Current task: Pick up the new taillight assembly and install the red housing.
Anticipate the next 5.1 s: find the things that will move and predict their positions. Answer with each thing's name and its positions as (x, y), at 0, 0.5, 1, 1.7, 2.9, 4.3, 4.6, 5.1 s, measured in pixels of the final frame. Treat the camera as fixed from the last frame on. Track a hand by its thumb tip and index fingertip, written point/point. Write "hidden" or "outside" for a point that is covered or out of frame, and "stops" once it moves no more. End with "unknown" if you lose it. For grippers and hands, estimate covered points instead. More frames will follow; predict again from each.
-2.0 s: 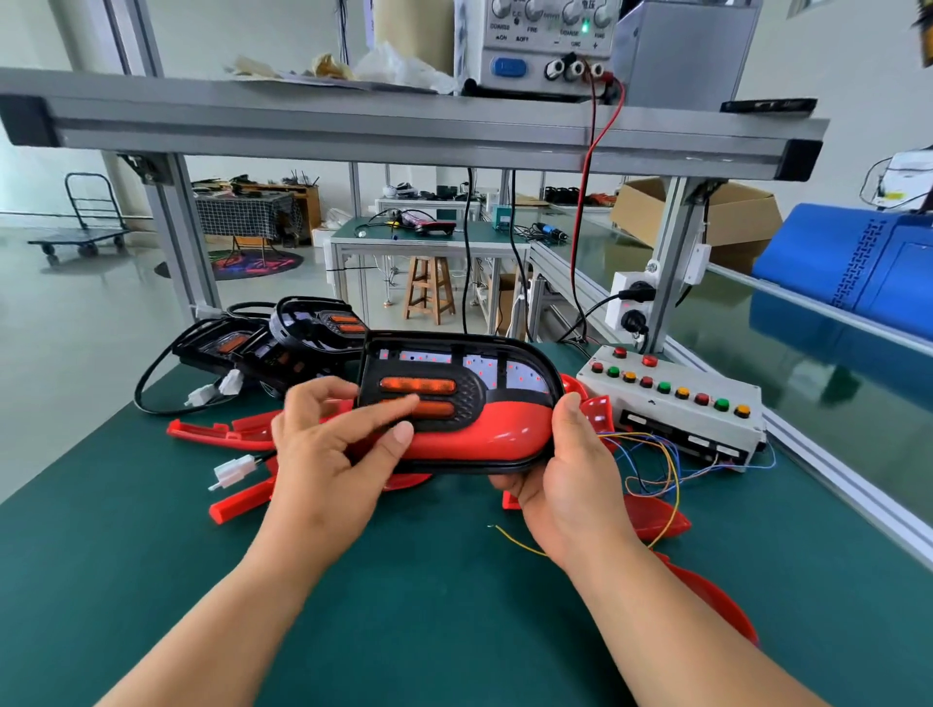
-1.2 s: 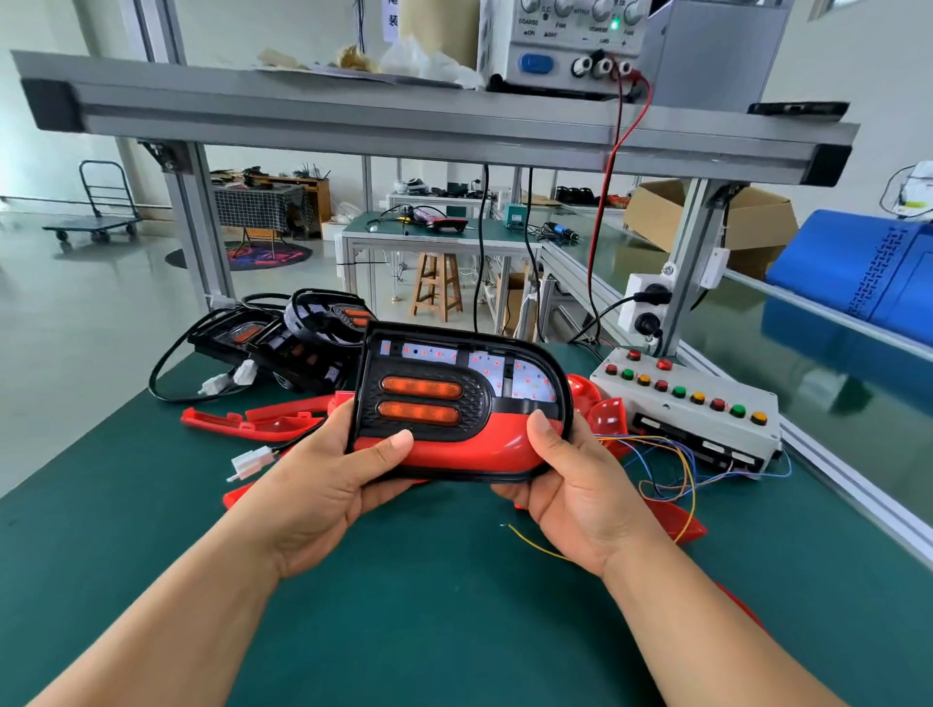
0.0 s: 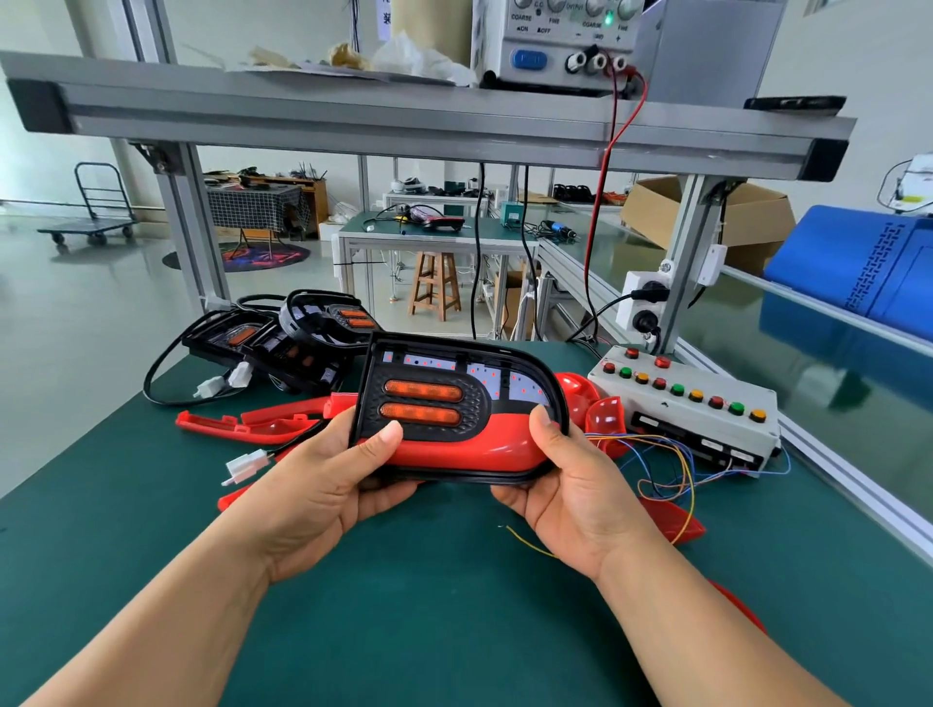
black and red taillight assembly: (458, 408) (468, 400) (409, 488) (421, 522) (418, 526) (411, 528) (411, 512) (428, 486)
red plastic housing piece: hidden hidden (411, 402) (413, 415) (444, 456) (442, 462) (438, 449) (446, 434)
left hand: (396, 430)/(423, 407) (385, 422)/(418, 400) (337, 416)/(367, 434) (398, 413)/(397, 405) (418, 463)/(425, 435) (425, 464)/(434, 444) (422, 452)/(429, 397) (359, 424)/(375, 394)
right hand: (523, 414)/(502, 407) (533, 409)/(511, 401) (486, 432)/(477, 478) (499, 463)/(491, 487) (511, 460)/(481, 451) (503, 444)/(476, 458) (485, 446)/(464, 458) (496, 432)/(483, 437)

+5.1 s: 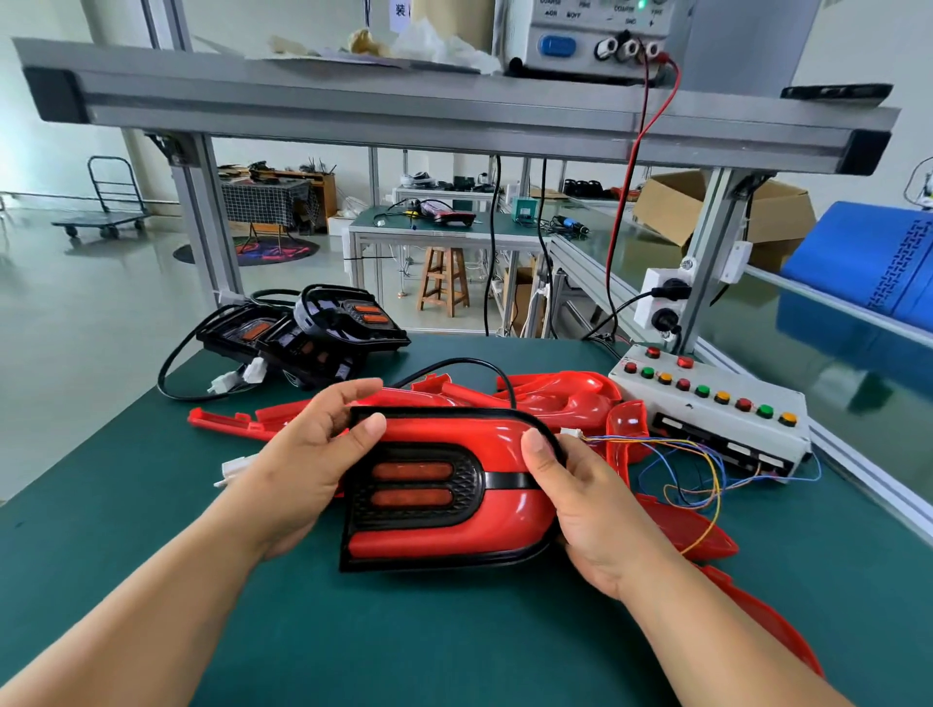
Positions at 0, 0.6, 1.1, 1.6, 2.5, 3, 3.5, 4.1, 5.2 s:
black and red taillight assembly: (449, 488) (458, 473) (459, 473) (459, 472) (464, 474) (463, 475) (465, 475) (470, 457) (470, 493)
red plastic housing piece: (469, 436) (479, 420) (480, 420) (480, 420) (483, 423) (482, 423) (485, 424) (493, 409) (492, 442)
left hand: (379, 424)/(394, 392) (382, 383)/(410, 400) (387, 384)/(406, 408) (384, 380)/(410, 401) (411, 392)/(420, 407) (407, 394)/(419, 406) (411, 393)/(419, 405) (404, 408)/(403, 441) (293, 445)/(273, 457)
right hand: (521, 435)/(504, 438) (536, 411)/(520, 412) (538, 415)/(521, 423) (540, 409)/(519, 419) (538, 412)/(519, 426) (531, 418)/(519, 424) (531, 409)/(518, 428) (571, 395)/(540, 448) (569, 409)/(538, 463)

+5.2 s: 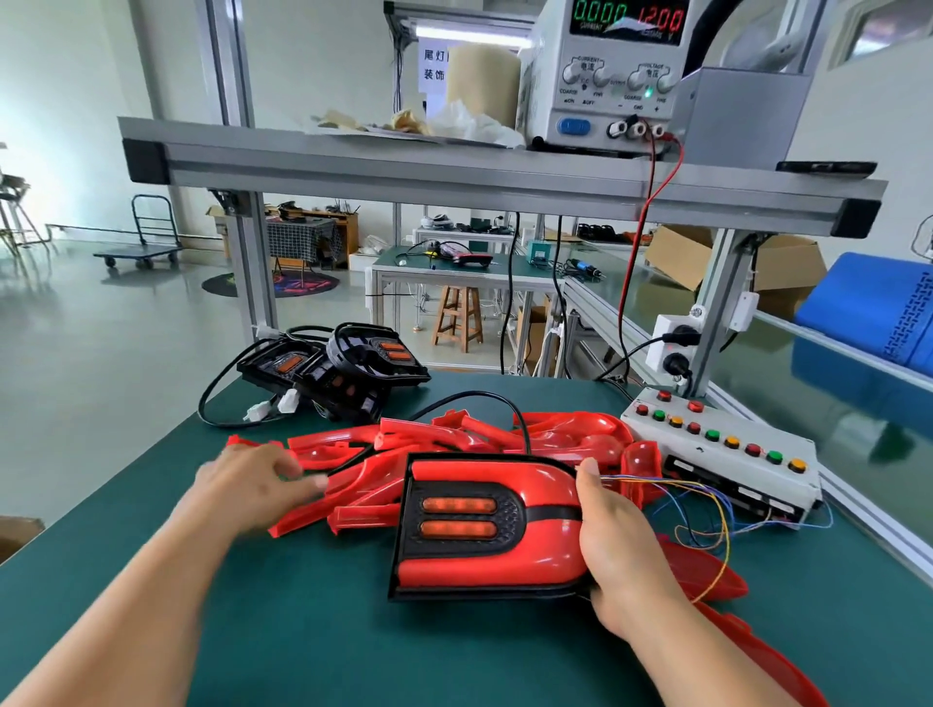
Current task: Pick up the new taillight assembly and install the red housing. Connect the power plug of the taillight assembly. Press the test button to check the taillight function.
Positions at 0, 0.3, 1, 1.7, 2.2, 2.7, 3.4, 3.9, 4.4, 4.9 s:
white test connector with colored wires: hidden hidden (587, 473) (586, 473) (608, 410) (622, 401) (651, 403) (637, 427) (585, 458) (585, 458)
left hand: (323, 473)/(304, 484) (290, 430)/(284, 451) (213, 312)/(208, 317) (496, 314)/(512, 322) (563, 389)/(579, 367) (569, 370)/(552, 400) (592, 376)/(555, 403) (471, 382)/(495, 364) (423, 613)/(422, 429) (432, 611)/(412, 418)
right hand: (583, 448)/(553, 499) (578, 459)/(548, 495) (570, 473)/(592, 536) (600, 468)/(609, 469) (613, 411)/(602, 419) (609, 407)/(601, 416) (612, 412)/(609, 431) (619, 429)/(614, 435) (610, 456)/(631, 407) (617, 455)/(628, 413)

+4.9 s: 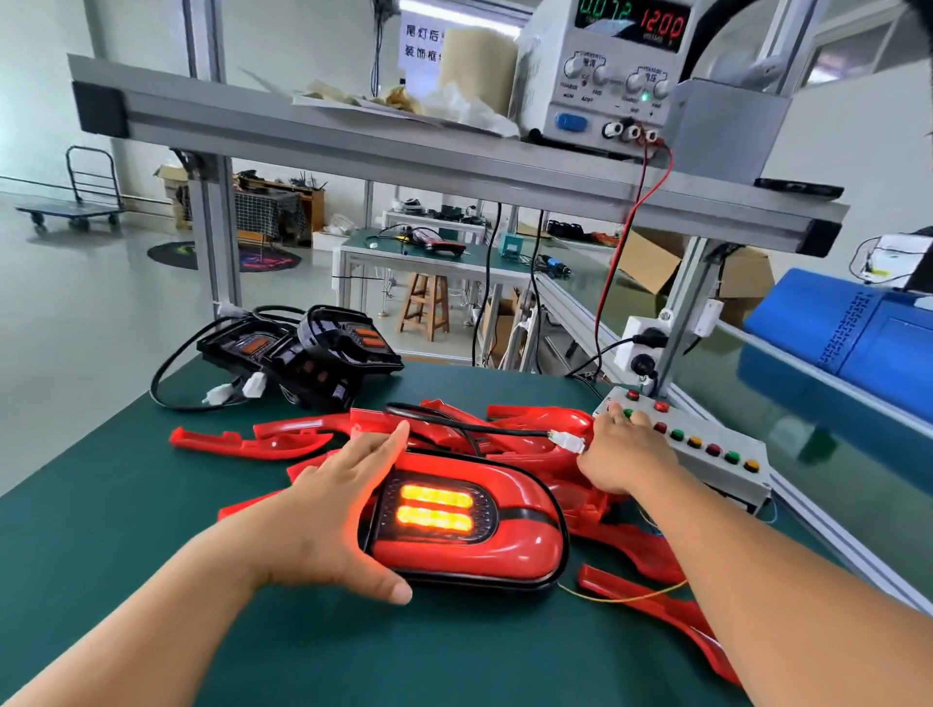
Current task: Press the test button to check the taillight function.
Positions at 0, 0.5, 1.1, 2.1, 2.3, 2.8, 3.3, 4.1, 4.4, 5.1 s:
left hand: (412, 608)/(395, 410) (422, 604)/(411, 409) (423, 600)/(408, 407) (421, 599)/(415, 410) (420, 600)/(415, 412) (417, 600)/(405, 409) (416, 599)/(410, 412) (420, 600)/(413, 412) (417, 599)/(404, 408) (419, 600)/(414, 411)
right hand: (589, 451)/(601, 411) (587, 455)/(599, 414) (588, 457)/(610, 405) (569, 467)/(603, 418) (575, 469)/(638, 423) (618, 475)/(711, 455) (613, 479)/(705, 467) (617, 478)/(703, 469) (616, 477)/(704, 466) (617, 481)/(647, 416)

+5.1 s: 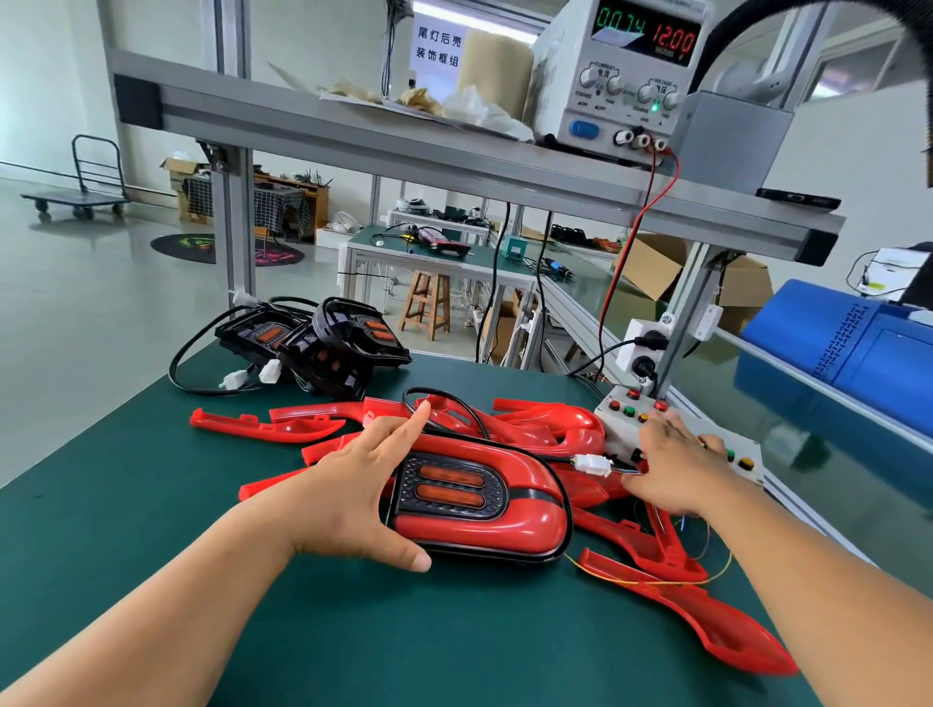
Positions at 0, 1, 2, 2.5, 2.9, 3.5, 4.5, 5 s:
red plastic housing piece: (500, 459) (500, 461) (496, 458) (500, 459) (500, 459) (501, 461) (535, 471) (535, 471)
white test connector with colored wires: (598, 465) (598, 465) (598, 465) (598, 465) (598, 465) (587, 464) (570, 435) (564, 441)
left hand: (431, 573)/(429, 397) (430, 571)/(426, 397) (431, 573)/(429, 399) (433, 572)/(429, 397) (433, 573)/(432, 399) (434, 575)/(434, 401) (562, 438)/(560, 426) (552, 438)/(557, 440)
right hand: (616, 474)/(647, 413) (619, 472)/(640, 408) (627, 473)/(613, 413) (628, 477)/(612, 412) (626, 476)/(610, 413) (584, 470)/(589, 464) (561, 437)/(561, 428) (549, 440)/(539, 426)

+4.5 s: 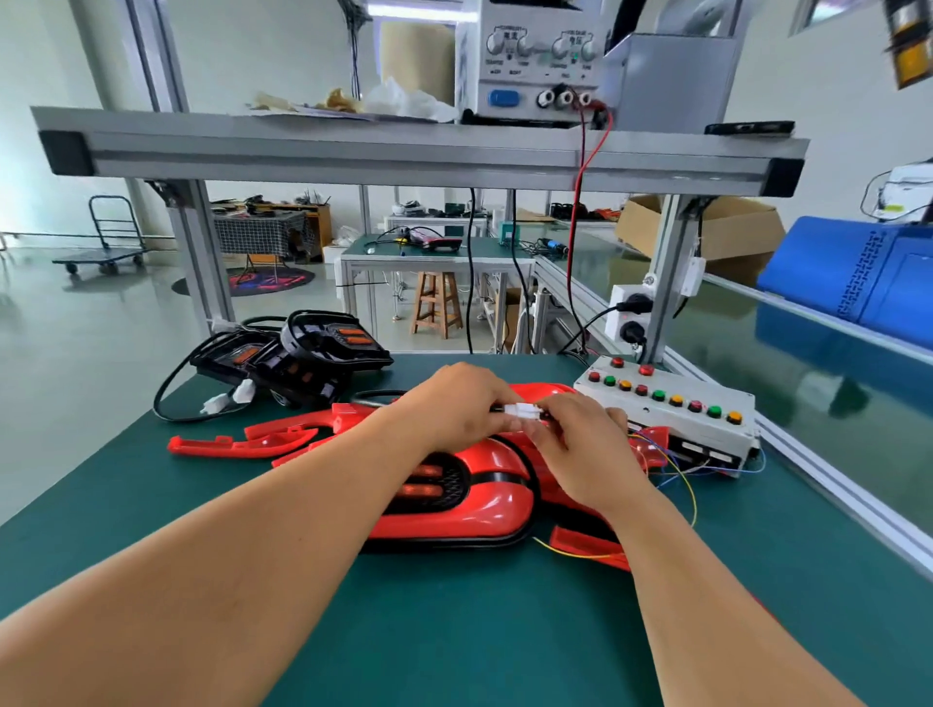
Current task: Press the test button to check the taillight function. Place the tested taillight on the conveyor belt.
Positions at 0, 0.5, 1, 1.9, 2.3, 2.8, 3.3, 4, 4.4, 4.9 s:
black and red taillight assembly: (440, 491) (440, 491) (440, 491) (434, 493) (442, 495) (481, 417) (452, 391) (375, 361) (402, 364) (451, 384)
red plastic housing piece: (481, 456) (481, 456) (481, 456) (452, 447) (441, 442) (499, 367) (483, 342) (367, 333) (423, 339) (480, 366)
left hand: (523, 417)/(525, 405) (514, 418)/(522, 419) (489, 413)/(495, 413) (420, 390)/(399, 388) (318, 382)/(333, 379) (319, 397)/(309, 340) (446, 442)/(452, 385) (321, 368)/(384, 361) (363, 396)/(403, 373) (435, 403)/(434, 384)
right hand: (526, 417)/(528, 407) (512, 421)/(504, 409) (529, 418)/(524, 403) (457, 458)/(467, 420) (441, 461)/(447, 441) (503, 397)/(492, 406) (482, 363)/(479, 390) (501, 403)/(516, 338) (517, 361)/(503, 405) (530, 372)/(458, 389)

